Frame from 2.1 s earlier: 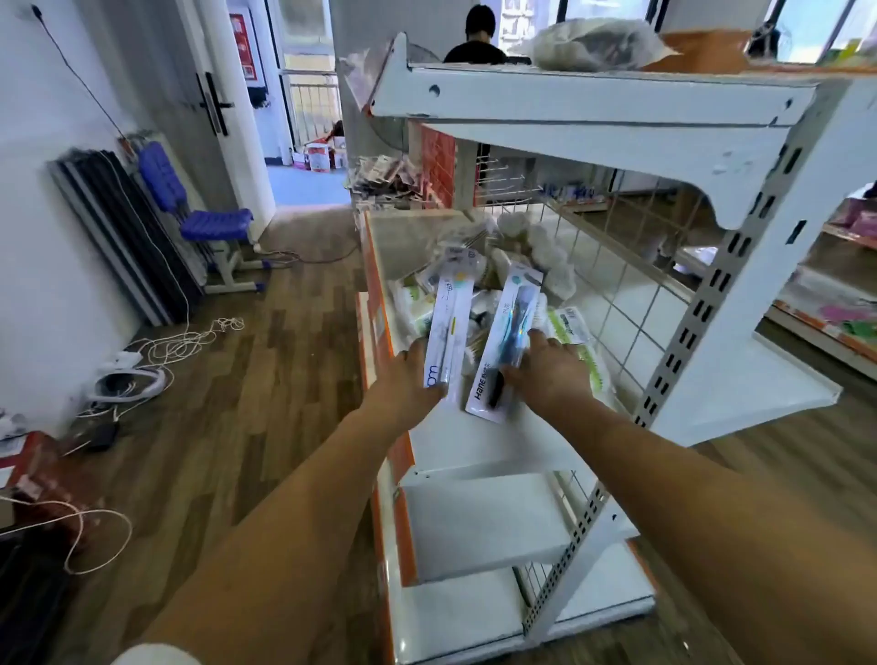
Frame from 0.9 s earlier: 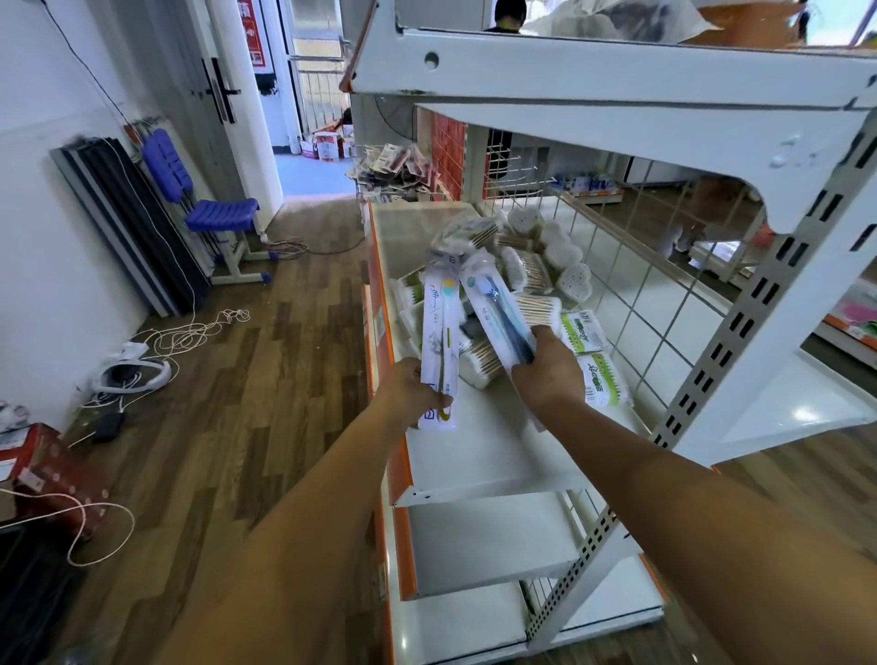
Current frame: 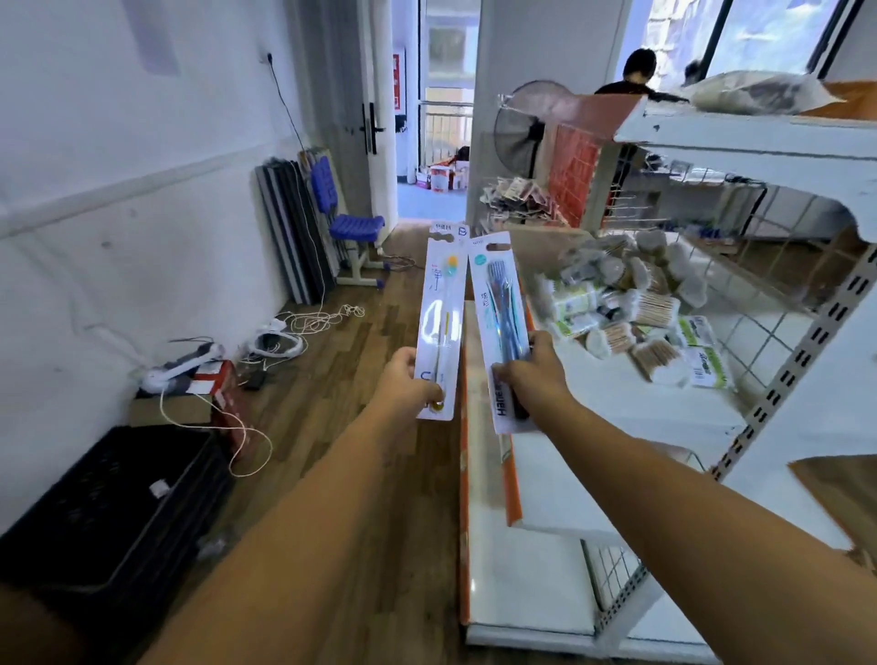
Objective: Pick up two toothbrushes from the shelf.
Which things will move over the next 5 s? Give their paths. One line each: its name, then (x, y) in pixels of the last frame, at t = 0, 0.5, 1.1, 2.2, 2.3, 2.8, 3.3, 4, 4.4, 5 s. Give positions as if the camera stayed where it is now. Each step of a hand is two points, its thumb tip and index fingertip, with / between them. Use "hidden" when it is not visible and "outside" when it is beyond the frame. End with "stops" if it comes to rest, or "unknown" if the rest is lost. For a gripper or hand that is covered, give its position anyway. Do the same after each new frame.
white toothbrush pack with yellow-green bristles: (441, 322) (277, 280) (271, 212) (261, 175) (272, 172) (307, 156) (323, 153) (395, 159) (446, 159) (486, 158)
blue-gray toothbrush pack: (503, 332) (372, 292) (327, 218) (306, 187) (312, 183) (347, 165) (354, 158) (415, 157) (456, 154) (466, 145)
left hand: (447, 393)/(434, 360) (288, 366)/(274, 326) (290, 280)/(274, 250) (274, 209)/(262, 198) (283, 203)/(272, 193) (315, 182)/(306, 171) (327, 176)/(321, 166) (392, 178)/(391, 172) (438, 177)/(441, 171) (471, 178)/(479, 172)
right hand: (496, 362)/(512, 339) (359, 320)/(379, 291) (314, 242)/(331, 219) (299, 197)/(306, 186) (305, 193)/(313, 182) (343, 172)/(348, 164) (351, 165)/(355, 159) (414, 170)/(420, 165) (457, 173)/(464, 167) (482, 175)/(491, 170)

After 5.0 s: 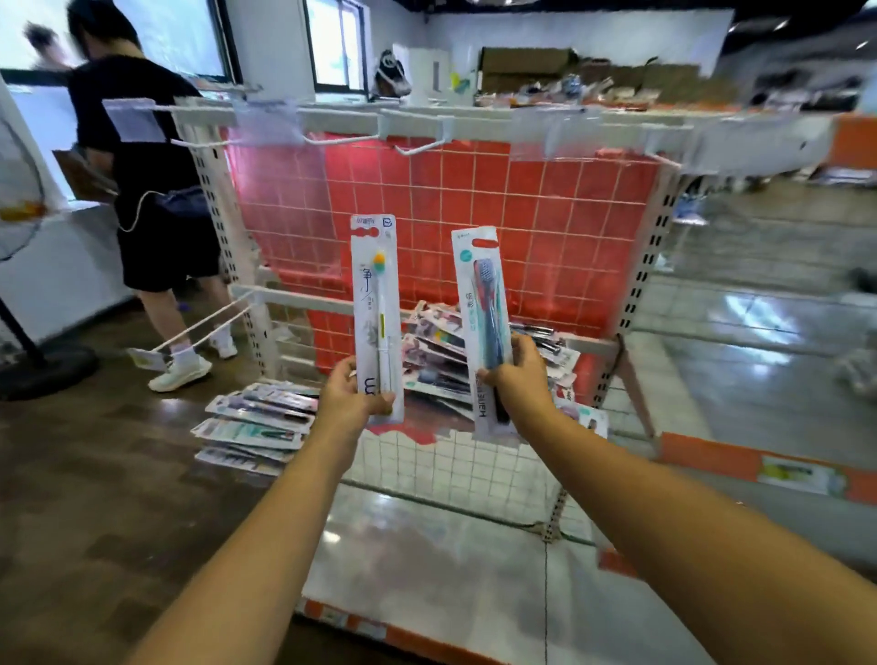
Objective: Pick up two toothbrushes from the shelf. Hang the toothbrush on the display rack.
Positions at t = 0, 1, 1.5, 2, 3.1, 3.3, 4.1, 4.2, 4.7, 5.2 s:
white toothbrush pack with yellow-green bristles: (377, 318) (531, 262) (551, 264) (543, 259) (531, 263) (533, 265) (532, 253) (533, 250) (533, 232) (534, 216)
blue-gray toothbrush pack: (486, 333) (633, 264) (659, 266) (640, 236) (623, 217) stops
left hand: (392, 402)/(376, 365) (522, 339)/(516, 306) (535, 344)/(534, 308) (532, 332)/(531, 298) (521, 347)/(516, 312) (525, 350)/(516, 310) (531, 336)/(519, 303) (529, 329)/(519, 306) (527, 303)/(523, 291) (529, 281)/(525, 268)
right hand: (481, 372)/(492, 345) (621, 310)/(647, 276) (639, 302)/(677, 278) (632, 257)/(657, 239) (594, 325)/(590, 318) (583, 336)/(594, 313) (592, 352)/(601, 315) (592, 354)/(600, 315) (581, 331)/(585, 315) (590, 307)/(586, 286)

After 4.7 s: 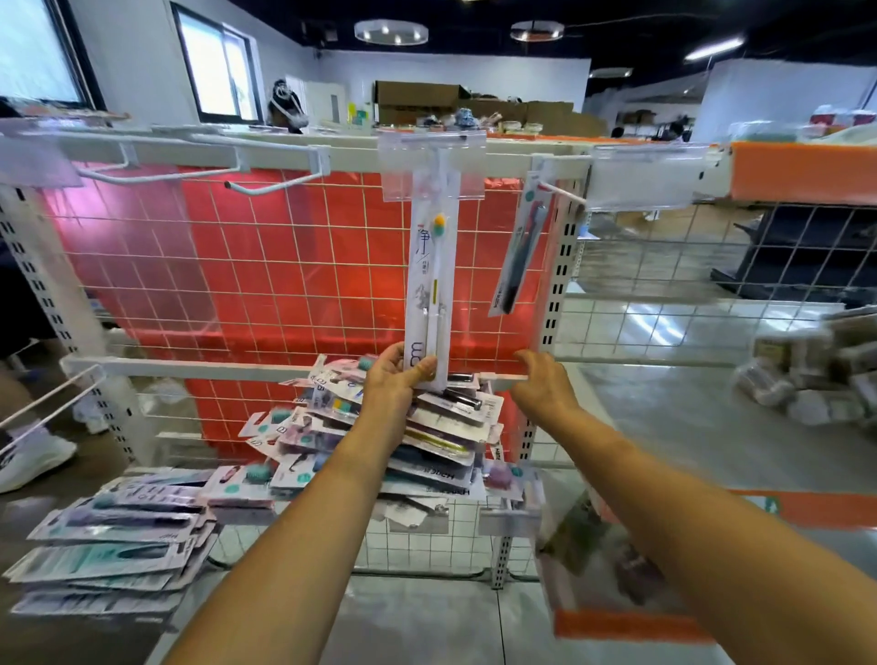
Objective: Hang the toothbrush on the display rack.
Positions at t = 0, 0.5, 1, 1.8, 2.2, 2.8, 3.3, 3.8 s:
white toothbrush pack with yellow-green bristles: (432, 278) (434, 255) stops
left hand: (438, 359)/(431, 345) (439, 328)/(433, 313) (437, 317)/(434, 307) (413, 334)/(407, 340) (395, 355)/(377, 338) (349, 460)/(337, 428) (340, 473)/(338, 446) (345, 466)/(343, 443)
right hand: (502, 381)/(504, 360) (508, 350)/(502, 325) (512, 342)/(509, 316) (502, 351)/(500, 320) (483, 378)/(476, 338) (459, 458)/(450, 418) (451, 455)/(436, 425) (395, 445)/(413, 412)

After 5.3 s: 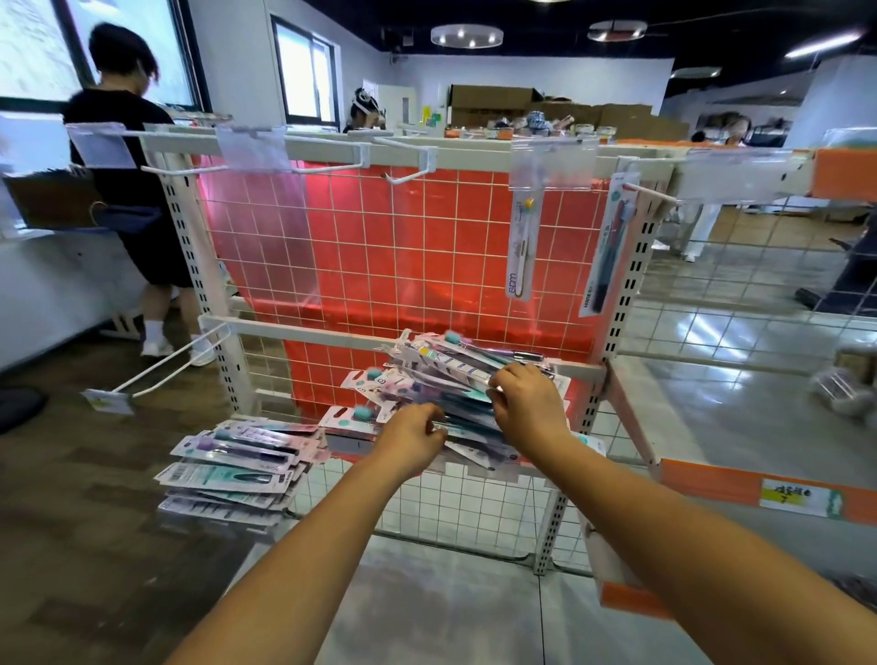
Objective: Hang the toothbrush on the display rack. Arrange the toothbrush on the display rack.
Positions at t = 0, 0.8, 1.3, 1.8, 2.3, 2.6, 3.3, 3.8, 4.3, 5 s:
white toothbrush pack with yellow-green bristles: (463, 372) (432, 362) (421, 369) (412, 350) (409, 349) (417, 350) (436, 383) (492, 371) (541, 305) (543, 278)
teal and pink toothbrush pack: (482, 354) (482, 354) (490, 350) (484, 351) (480, 345) (490, 344) (516, 365) (559, 366) (590, 349) (589, 352)
left hand: (447, 425)/(445, 410) (455, 369)/(439, 363) (429, 375)/(428, 358) (424, 365)/(419, 347) (422, 365)/(419, 344) (424, 365)/(427, 346) (444, 409)/(447, 376) (491, 365)/(506, 360) (541, 306)/(550, 305) (537, 277)/(550, 278)
right hand: (493, 385)/(492, 380) (449, 413)/(451, 403) (491, 352)/(494, 339) (474, 361)/(485, 336) (470, 359)/(476, 338) (480, 359)/(495, 329) (498, 390)/(532, 336) (534, 386)/(571, 338) (567, 370)/(605, 331) (564, 370)/(598, 327)

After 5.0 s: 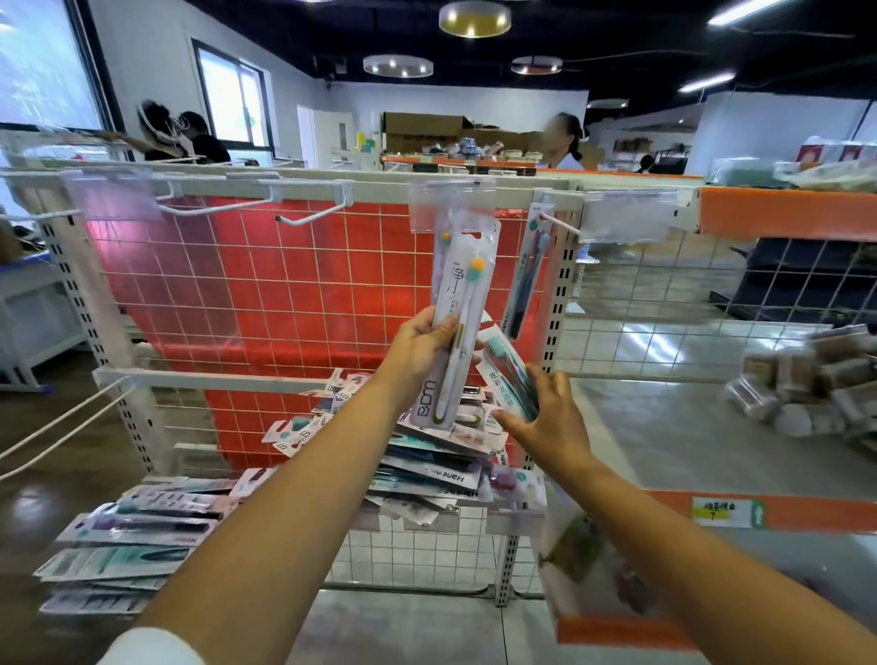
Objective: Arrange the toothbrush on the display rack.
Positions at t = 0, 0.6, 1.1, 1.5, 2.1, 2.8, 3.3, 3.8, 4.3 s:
white toothbrush pack with yellow-green bristles: (456, 324) (442, 319) (447, 300) (446, 286) (441, 279) (445, 270) stops
teal and pink toothbrush pack: (518, 388) (511, 387) (516, 391) (512, 373) (517, 370) (513, 367) (515, 391) (475, 425) (390, 390)
left hand: (456, 318)/(470, 317) (441, 311)/(453, 311) (445, 296)/(456, 299) (444, 284)/(449, 287) (442, 282)/(442, 308) (421, 360)/(409, 356) (423, 408)/(416, 387) (378, 459)/(375, 440) (323, 425)/(327, 404)
right hand: (494, 409)/(526, 360) (494, 412)/(525, 365) (503, 416)/(532, 369) (502, 394)/(528, 354) (505, 394)/(530, 357) (497, 395)/(532, 349) (488, 427)/(532, 378) (448, 464)/(496, 402) (368, 428)/(411, 369)

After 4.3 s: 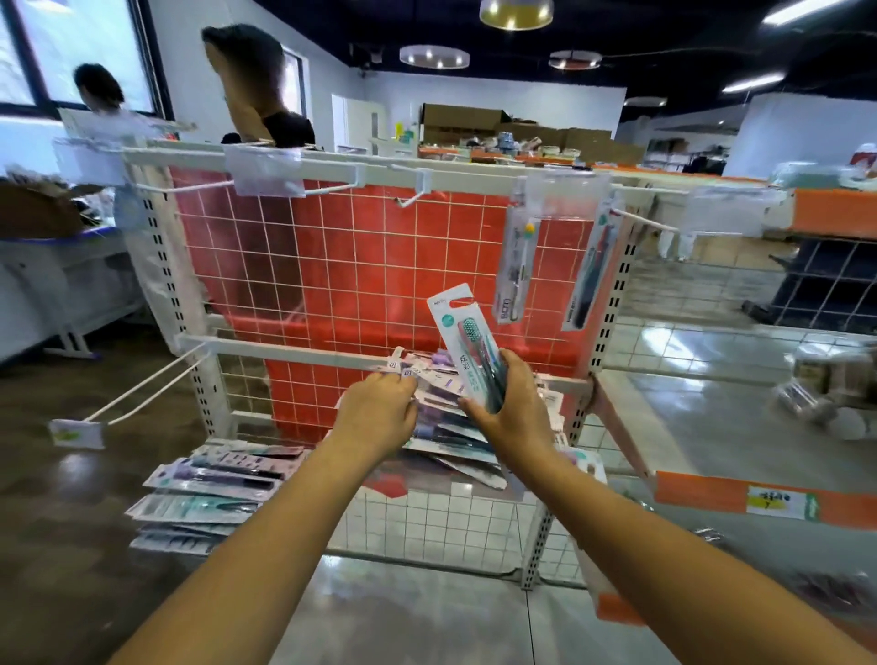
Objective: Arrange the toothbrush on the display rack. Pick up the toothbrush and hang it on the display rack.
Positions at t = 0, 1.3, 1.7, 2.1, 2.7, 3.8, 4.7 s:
teal and pink toothbrush pack: (478, 363) (412, 275) (410, 270) (408, 269) (427, 269) (421, 258) (421, 249)
left hand: (417, 391)/(417, 373) (386, 366)/(389, 354) (383, 357)/(383, 347) (388, 355)/(389, 346) (385, 351)/(383, 345) (378, 341)/(377, 328) (379, 373)/(380, 363)
right hand: (458, 396)/(497, 345) (389, 301)/(427, 251) (383, 290)/(425, 247) (379, 291)/(412, 246) (398, 276)/(438, 239) (388, 273)/(435, 235) (416, 374)/(425, 346)

